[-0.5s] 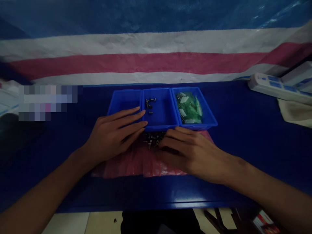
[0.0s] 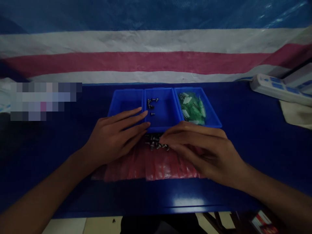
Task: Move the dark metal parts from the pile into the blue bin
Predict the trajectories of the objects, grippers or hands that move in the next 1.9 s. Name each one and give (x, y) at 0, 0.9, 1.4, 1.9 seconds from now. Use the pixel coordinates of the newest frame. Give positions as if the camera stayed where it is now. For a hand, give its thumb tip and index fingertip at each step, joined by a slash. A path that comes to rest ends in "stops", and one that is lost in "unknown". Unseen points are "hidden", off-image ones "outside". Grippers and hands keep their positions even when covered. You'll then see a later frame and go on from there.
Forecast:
small dark metal part: (161, 144) (157, 108) stops
right hand: (172, 145)/(160, 146) (186, 124)/(167, 127) (165, 151)/(157, 150) (165, 147)/(156, 148)

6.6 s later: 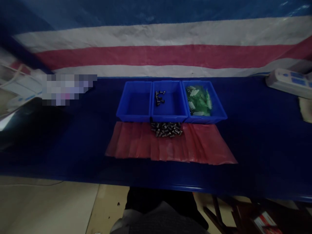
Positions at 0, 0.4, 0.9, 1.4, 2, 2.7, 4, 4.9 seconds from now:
small dark metal part: hidden hidden hidden hidden (166, 135) (181, 142) (163, 103) hidden

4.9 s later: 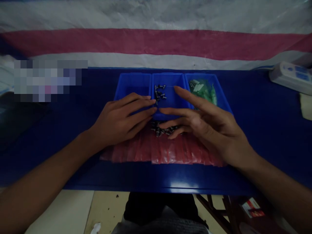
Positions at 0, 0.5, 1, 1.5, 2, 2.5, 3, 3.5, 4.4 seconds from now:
small dark metal part: hidden (160, 132) (164, 120) hidden hidden hidden hidden hidden hidden
small dark metal part: hidden hidden hidden hidden hidden (160, 134) (177, 135) hidden hidden
right hand: (182, 124)/(167, 101) (168, 136)/(163, 137) (171, 125)/(160, 126) (168, 139)/(170, 136) (173, 137)/(163, 138) (167, 138)/(164, 144) (170, 140)/(164, 135) (176, 133)/(164, 132) unknown

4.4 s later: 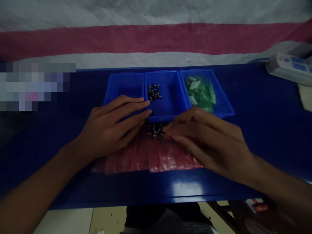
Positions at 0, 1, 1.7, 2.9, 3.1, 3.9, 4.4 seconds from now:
left hand: (140, 122)/(154, 114) (141, 121)/(151, 114) (148, 114)/(150, 112) (144, 122)/(152, 114) stops

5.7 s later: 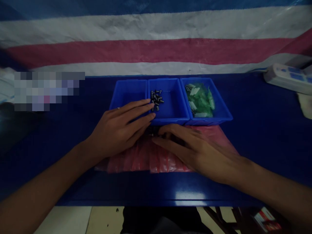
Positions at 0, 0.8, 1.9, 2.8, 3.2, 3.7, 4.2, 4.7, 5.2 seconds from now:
small dark metal part: (152, 135) (160, 132) hidden hidden hidden hidden hidden hidden hidden
small dark metal part: hidden hidden hidden hidden (171, 136) (170, 139) (169, 97) (169, 97) hidden
small dark metal part: hidden hidden hidden hidden hidden hidden hidden (169, 137) (176, 141)
right hand: (168, 144)/(154, 144) (171, 138)/(160, 136) (181, 127)/(173, 100) (172, 143)/(167, 147) (173, 137)/(164, 135) (166, 140)/(176, 150) (176, 139)/(167, 139) (173, 138)/(164, 137) (173, 134)/(175, 142)

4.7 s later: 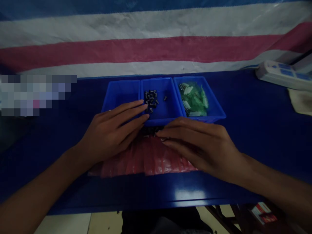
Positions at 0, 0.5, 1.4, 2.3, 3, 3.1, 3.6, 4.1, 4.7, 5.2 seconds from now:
small dark metal part: (162, 140) (167, 144) hidden hidden hidden hidden hidden hidden hidden hidden
small dark metal part: hidden hidden hidden hidden hidden (160, 140) (167, 141) (165, 106) hidden hidden
right hand: (166, 140)/(157, 139) (164, 138)/(168, 144) (171, 142)/(163, 143) (167, 142)/(161, 145) (172, 146)/(163, 150) (168, 144)/(162, 149) (158, 141)/(172, 152) (171, 128)/(164, 123) (172, 144)/(169, 149) (181, 140)/(172, 144)

